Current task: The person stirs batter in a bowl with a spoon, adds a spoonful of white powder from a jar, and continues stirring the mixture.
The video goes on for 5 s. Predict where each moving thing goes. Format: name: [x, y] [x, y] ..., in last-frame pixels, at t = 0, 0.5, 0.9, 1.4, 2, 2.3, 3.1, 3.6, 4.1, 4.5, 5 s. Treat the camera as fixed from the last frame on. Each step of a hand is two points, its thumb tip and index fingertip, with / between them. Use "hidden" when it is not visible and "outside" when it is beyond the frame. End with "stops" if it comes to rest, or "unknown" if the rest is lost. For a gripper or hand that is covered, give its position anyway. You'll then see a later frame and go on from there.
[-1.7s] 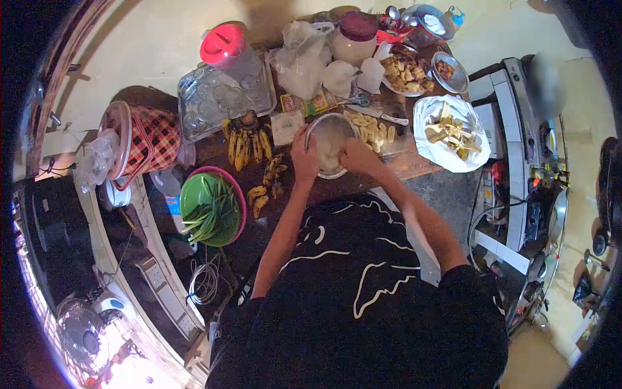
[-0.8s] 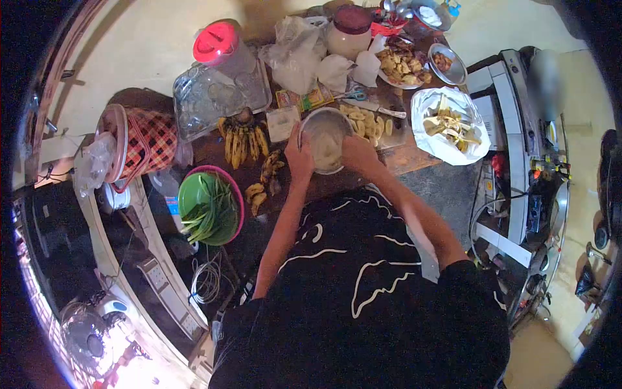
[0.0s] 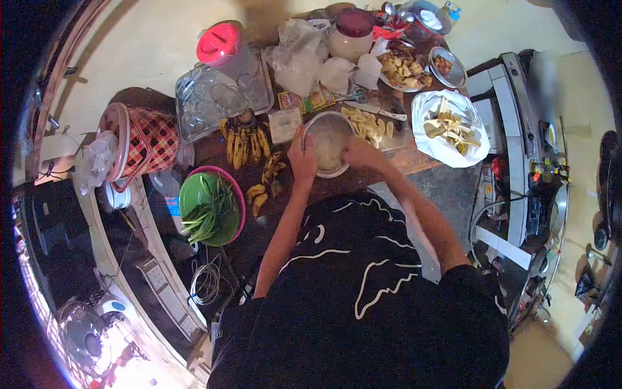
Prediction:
batter-coated metal spoon: [336, 157] [338, 154] [340, 142] [340, 140] [341, 149] [339, 153] [343, 139] [343, 151] [340, 151] [341, 151] [330, 146]

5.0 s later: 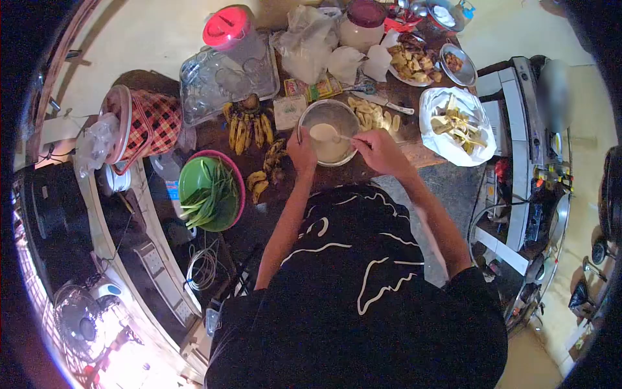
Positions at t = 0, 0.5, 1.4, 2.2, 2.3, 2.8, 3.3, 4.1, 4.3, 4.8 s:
batter-coated metal spoon: [335, 135] [340, 131] [351, 139] [342, 135] [341, 134] [349, 126] [352, 125] [342, 138] [343, 133] [345, 124]
right hand: [355, 143]/[356, 143] [363, 146]/[370, 148] [362, 147]/[367, 149] [364, 142]/[362, 142] [366, 142]/[362, 140] [382, 140]/[378, 135] [365, 133]/[372, 134] [362, 144]/[360, 147] [364, 140]/[362, 142] [370, 132]/[367, 134]

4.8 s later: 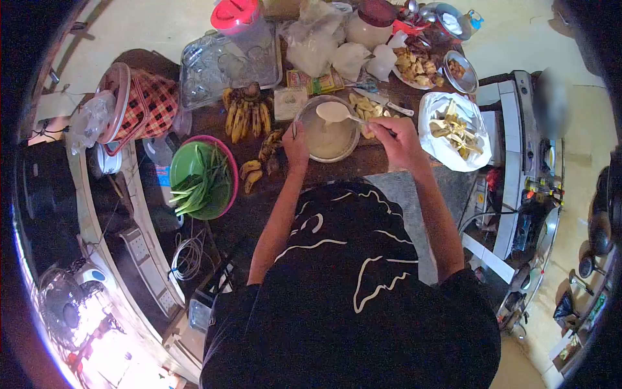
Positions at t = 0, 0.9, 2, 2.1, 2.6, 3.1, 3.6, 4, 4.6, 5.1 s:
metal mixing bowl of batter: [327, 128] [328, 128] [337, 129] [336, 127] [336, 127] [339, 128] [337, 127] [336, 127] [338, 124] [338, 120]
batter-coated metal spoon: [349, 117] [351, 116] [342, 143] [344, 132] [356, 127] [354, 136] [341, 136] stops
left hand: [300, 122]/[302, 120] [300, 121]/[305, 124] [317, 120]/[315, 109] [316, 118]/[313, 107] [316, 119]/[314, 106] [321, 119]/[320, 107] [317, 119]/[316, 107] [317, 117]/[314, 106] [318, 114]/[315, 104] [314, 108]/[314, 108]
right hand: [373, 127]/[370, 129] [378, 125]/[374, 120] [349, 143]/[351, 146] [351, 135]/[354, 138] [368, 145]/[374, 145] [363, 145]/[365, 148] [350, 135]/[355, 138] stops

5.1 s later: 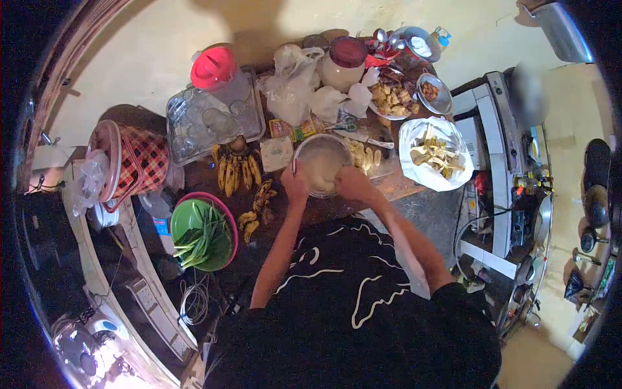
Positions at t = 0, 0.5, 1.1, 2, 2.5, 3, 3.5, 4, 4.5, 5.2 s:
batter-coated metal spoon: [329, 180] [332, 179] [339, 170] [344, 171] stops
dark red jar lid: [348, 52] [348, 52] [348, 52] [349, 51] [346, 52] [345, 52] [344, 53] [343, 51] [381, 64] [293, 138]
left hand: [300, 160]/[299, 158] [301, 164]/[302, 164] [305, 162]/[304, 155] [301, 178]/[286, 167] [327, 137]/[321, 118] [358, 77]/[331, 62] [358, 72]/[325, 52] [359, 72]/[327, 51] [342, 64]/[343, 69] [261, 124]/[287, 115]
right hand: [337, 183]/[340, 183] [337, 178]/[341, 180] [346, 175]/[350, 174] [352, 56]/[370, 37] [338, 62]/[356, 37] [338, 62]/[353, 40] [344, 62]/[349, 35] [362, 62]/[330, 38] [398, 71]/[385, 59] [348, 108]/[353, 100]

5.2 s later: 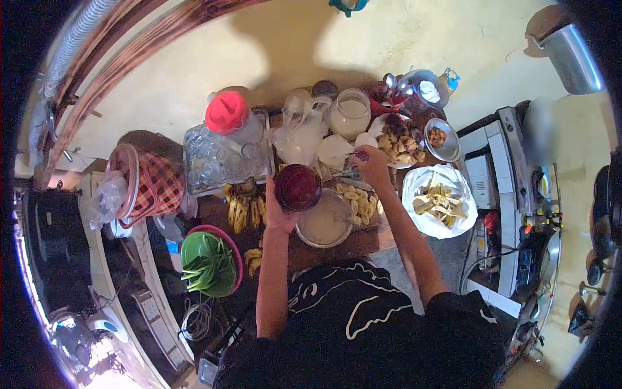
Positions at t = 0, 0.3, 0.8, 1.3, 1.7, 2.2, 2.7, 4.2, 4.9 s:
dark red jar lid: [297, 188] [291, 203] [283, 214] [277, 226] [265, 241] [269, 234] [271, 232] [280, 234] [266, 231]
shiny metal spoon: [344, 172] [345, 167] [361, 153] [370, 102] [350, 103] [351, 106] [362, 103] [367, 103] [347, 183]
left hand: [266, 177]/[291, 169] [261, 192]/[285, 183] [253, 207]/[276, 196] [249, 221]/[266, 208] [238, 240]/[253, 223] [241, 234]/[257, 219] [241, 231]/[259, 216] [250, 231]/[270, 218] [239, 228]/[254, 214]
right hand: [352, 160]/[357, 152] [350, 157]/[351, 155] [378, 152]/[378, 152] [398, 102]/[398, 109] [353, 97]/[357, 95] [353, 100]/[360, 102] [374, 98]/[377, 101] [392, 100]/[393, 103] [380, 170]/[379, 172]

